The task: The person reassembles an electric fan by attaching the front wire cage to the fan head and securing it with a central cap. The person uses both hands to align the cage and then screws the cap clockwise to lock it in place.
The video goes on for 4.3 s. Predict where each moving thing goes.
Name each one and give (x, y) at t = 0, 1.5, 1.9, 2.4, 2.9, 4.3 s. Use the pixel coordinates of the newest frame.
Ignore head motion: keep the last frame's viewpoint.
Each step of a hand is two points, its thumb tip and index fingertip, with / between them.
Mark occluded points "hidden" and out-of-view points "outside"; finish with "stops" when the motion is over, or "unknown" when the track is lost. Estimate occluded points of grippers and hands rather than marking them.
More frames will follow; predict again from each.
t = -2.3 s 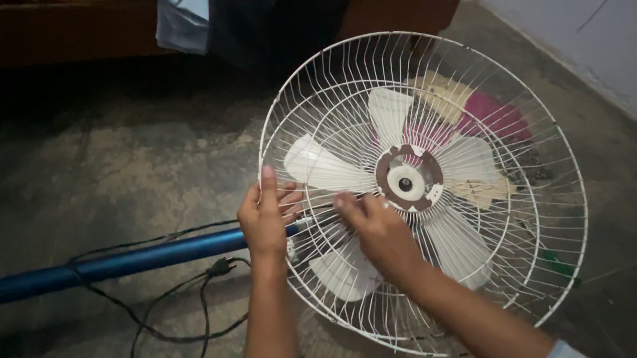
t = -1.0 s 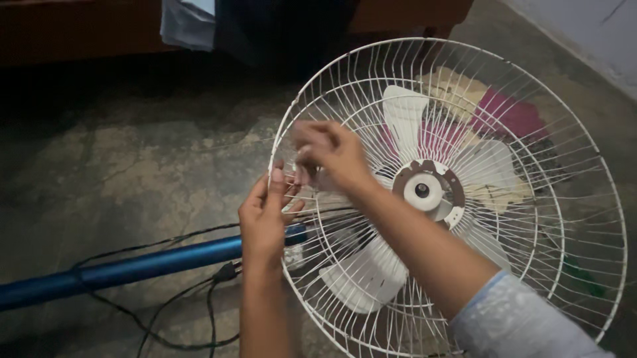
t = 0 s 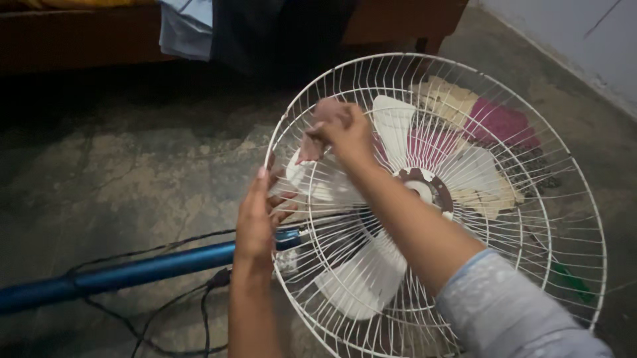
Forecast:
small pinkish cleaning rag: (320, 125) (296, 196) (332, 139) (298, 209) (348, 137) (403, 151)
left hand: (260, 173)/(273, 158) (256, 186)/(262, 170) (262, 183)/(264, 165) stops
right hand: (319, 123)/(330, 109) (302, 212)/(295, 198) (337, 126)/(337, 122) (299, 219)/(286, 199) (345, 145)/(346, 132) (405, 157)/(409, 143)

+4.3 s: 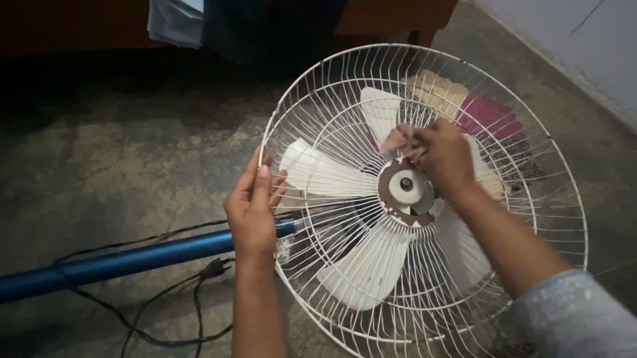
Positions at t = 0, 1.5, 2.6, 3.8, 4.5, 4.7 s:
white wire fan cage: (412, 191) (425, 193) (417, 189) (415, 191) (422, 187) (422, 187)
small pinkish cleaning rag: (403, 141) (429, 165) (487, 199) (475, 169) (518, 200) (468, 125)
left hand: (262, 168)/(261, 149) (421, 150)/(415, 129) (477, 197)/(487, 198) (475, 167)/(462, 142) (508, 215)/(522, 199) (468, 134)/(473, 132)
right hand: (405, 148)/(410, 134) (557, 220)/(590, 193) (551, 239)/(535, 197) (546, 239)/(515, 201) (552, 240)/(518, 198) (555, 242)/(520, 200)

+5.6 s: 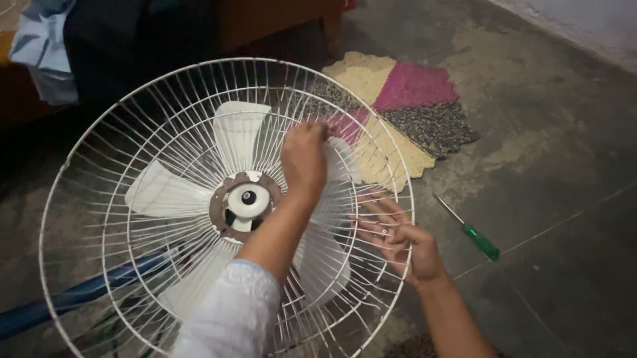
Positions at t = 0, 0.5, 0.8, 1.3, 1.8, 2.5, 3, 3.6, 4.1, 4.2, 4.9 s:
white wire fan cage: (245, 207) (244, 202) (247, 209) (240, 201) (244, 206) (241, 199) (245, 192) (237, 207) (223, 220) (223, 220) (249, 207)
small pinkish cleaning rag: (324, 130) (338, 215) (365, 199) (368, 161) (360, 122) (401, 187) (365, 157) (270, 228) (202, 225) (211, 211) (132, 181)
left hand: (319, 134)/(325, 126) (362, 247)/(379, 237) (348, 195)/(359, 189) (363, 184)/(370, 174) (350, 122)/(349, 118) (395, 188)/(409, 182) (379, 175)/(382, 170) (243, 227)/(248, 211) (161, 224)/(167, 214) (92, 230)/(87, 220) (84, 246)/(66, 219)
right hand: (393, 236)/(371, 192) (392, 220)/(379, 188) (400, 222)/(384, 194) (397, 233)/(389, 181) (390, 233)/(385, 183) (389, 234)/(383, 185) (407, 217)/(396, 177) (389, 205)/(410, 178) (217, 249)/(196, 211) (220, 223)/(207, 192) (129, 192)/(131, 180)

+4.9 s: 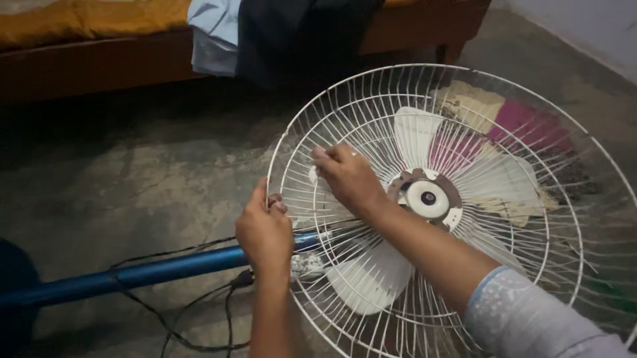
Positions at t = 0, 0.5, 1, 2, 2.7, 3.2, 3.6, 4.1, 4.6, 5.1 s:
small pinkish cleaning rag: (320, 155) (434, 142) (364, 148) (450, 172) (392, 181) (362, 194) (440, 168) (400, 206) (444, 165) (471, 244)
left hand: (275, 206)/(265, 176) (276, 199)/(265, 171) (276, 200)/(264, 172) (275, 200)/(264, 171) (275, 202)/(265, 174) (278, 203)/(270, 173) (277, 203)/(268, 175) (345, 199)/(315, 164) (417, 248)/(390, 189) (413, 249)/(390, 188)
right hand: (316, 165)/(316, 155) (431, 119)/(432, 118) (368, 152)/(360, 146) (446, 162)/(451, 164) (399, 179)/(387, 174) (367, 193)/(362, 195) (442, 165)/(445, 175) (404, 218)/(405, 204) (442, 168)/(437, 160) (474, 253)/(464, 240)

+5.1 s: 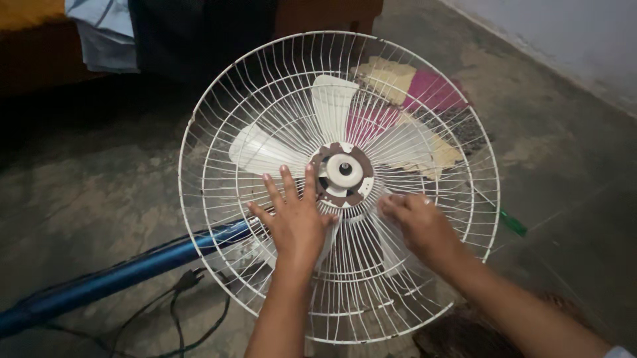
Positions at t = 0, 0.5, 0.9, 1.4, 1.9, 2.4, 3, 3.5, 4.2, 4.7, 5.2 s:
small pinkish cleaning rag: (386, 205) (373, 136) (379, 163) (341, 170) (336, 132) (355, 130) (425, 134) (392, 156) (405, 130) (379, 135) (370, 150)
left hand: (338, 219)/(308, 165) (334, 217)/(308, 168) (333, 219)/(302, 169) (330, 218)/(293, 178) stops
right hand: (389, 213)/(380, 202) (369, 133)/(365, 127) (374, 166)/(375, 162) (293, 175)/(288, 170) (341, 146)/(335, 127) (353, 144)/(345, 128) (414, 133)/(419, 122) (389, 161)/(393, 150) (399, 124)/(408, 115) (380, 152)/(374, 128) (373, 155)/(374, 152)

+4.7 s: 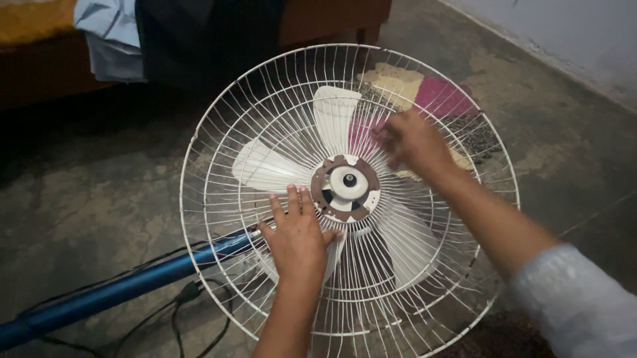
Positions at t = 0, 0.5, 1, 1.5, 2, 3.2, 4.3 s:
small pinkish cleaning rag: (386, 141) (376, 157) (385, 174) (390, 182) (387, 209) (452, 155) (403, 163)
left hand: (339, 236)/(302, 188) (338, 235)/(299, 186) (338, 235)/(299, 184) (339, 235)/(299, 184) (350, 237)/(326, 179) (441, 158)/(451, 143) (396, 182)/(398, 170)
right hand: (387, 159)/(381, 135) (379, 162)/(381, 159) (385, 180)/(389, 172) (389, 182)/(389, 173) (393, 206)/(390, 196) (480, 196)/(467, 153) (483, 198)/(474, 151)

